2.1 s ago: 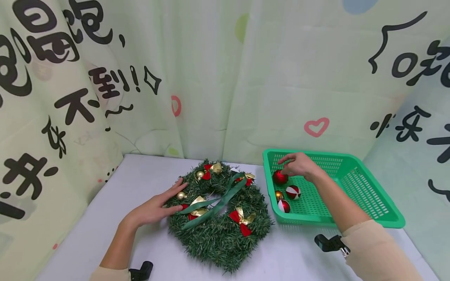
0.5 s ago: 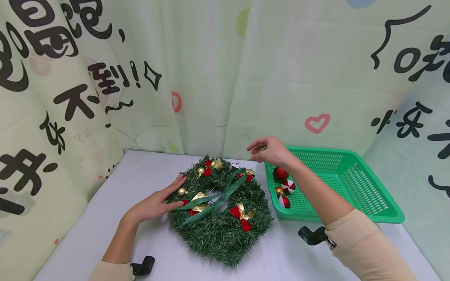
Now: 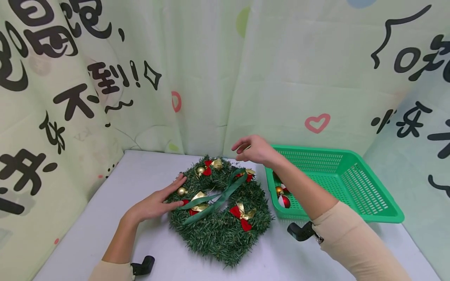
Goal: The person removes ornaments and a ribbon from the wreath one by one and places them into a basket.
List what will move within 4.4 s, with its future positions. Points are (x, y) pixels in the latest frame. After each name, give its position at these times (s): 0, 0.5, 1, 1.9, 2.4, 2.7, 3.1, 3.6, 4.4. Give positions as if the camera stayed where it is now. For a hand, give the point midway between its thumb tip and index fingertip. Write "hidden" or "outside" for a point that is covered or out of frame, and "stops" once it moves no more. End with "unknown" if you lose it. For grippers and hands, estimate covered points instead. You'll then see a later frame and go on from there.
right hand: (239, 155) (229, 156) (221, 160) (209, 166) (206, 168) (204, 169) stops

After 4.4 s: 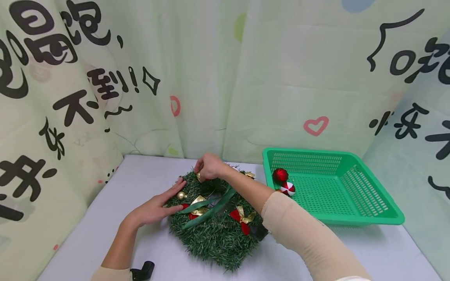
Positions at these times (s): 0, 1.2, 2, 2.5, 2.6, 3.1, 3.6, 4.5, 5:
small gold ball ornament: (199, 176) (205, 169) (219, 161) (227, 160) (230, 161) (241, 161) (255, 162) (278, 168) (278, 177)
right hand: (205, 177) (211, 170) (226, 164) (232, 162) (235, 162) (246, 162) (260, 163) (282, 168) (283, 176)

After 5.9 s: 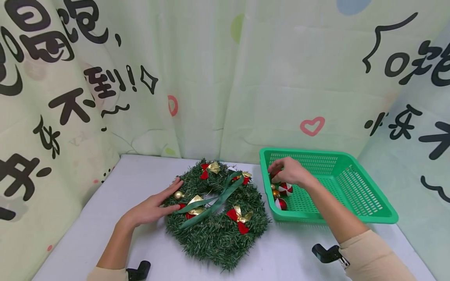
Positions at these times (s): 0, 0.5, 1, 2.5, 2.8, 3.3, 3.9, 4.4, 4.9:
right hand: (275, 176) (271, 167) (256, 165) (201, 185) (197, 188) (190, 191) (187, 194) stops

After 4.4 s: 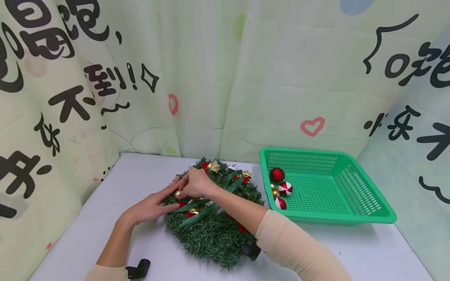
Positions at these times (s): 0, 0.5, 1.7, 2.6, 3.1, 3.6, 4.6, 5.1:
small gold ball ornament: (179, 194) (179, 193) (187, 183) (210, 174) (223, 172) (244, 172) (278, 183) (286, 191)
right hand: (186, 194) (187, 193) (195, 183) (216, 174) (230, 172) (250, 172) (283, 183) (291, 191)

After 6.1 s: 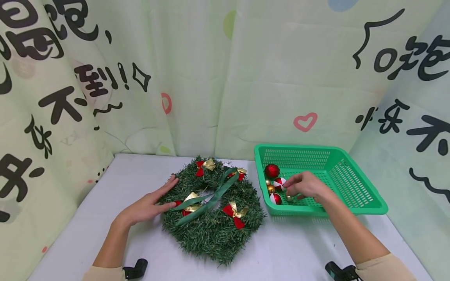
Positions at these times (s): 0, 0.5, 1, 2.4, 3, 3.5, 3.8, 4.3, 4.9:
right hand: (290, 190) (285, 186) (275, 179) (249, 170) (242, 170) (238, 172) (236, 174) stops

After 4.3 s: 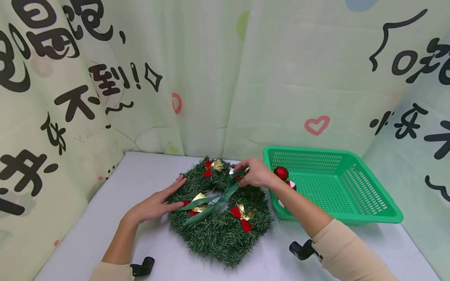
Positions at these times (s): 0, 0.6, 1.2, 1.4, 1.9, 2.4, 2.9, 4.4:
dark green ribbon: (220, 198) (221, 199) (221, 197) (222, 194) (225, 188) (228, 181) (234, 177) (280, 149)
right hand: (242, 178) (243, 177) (244, 171) (246, 168) (255, 160) (263, 154) (270, 146) (310, 117)

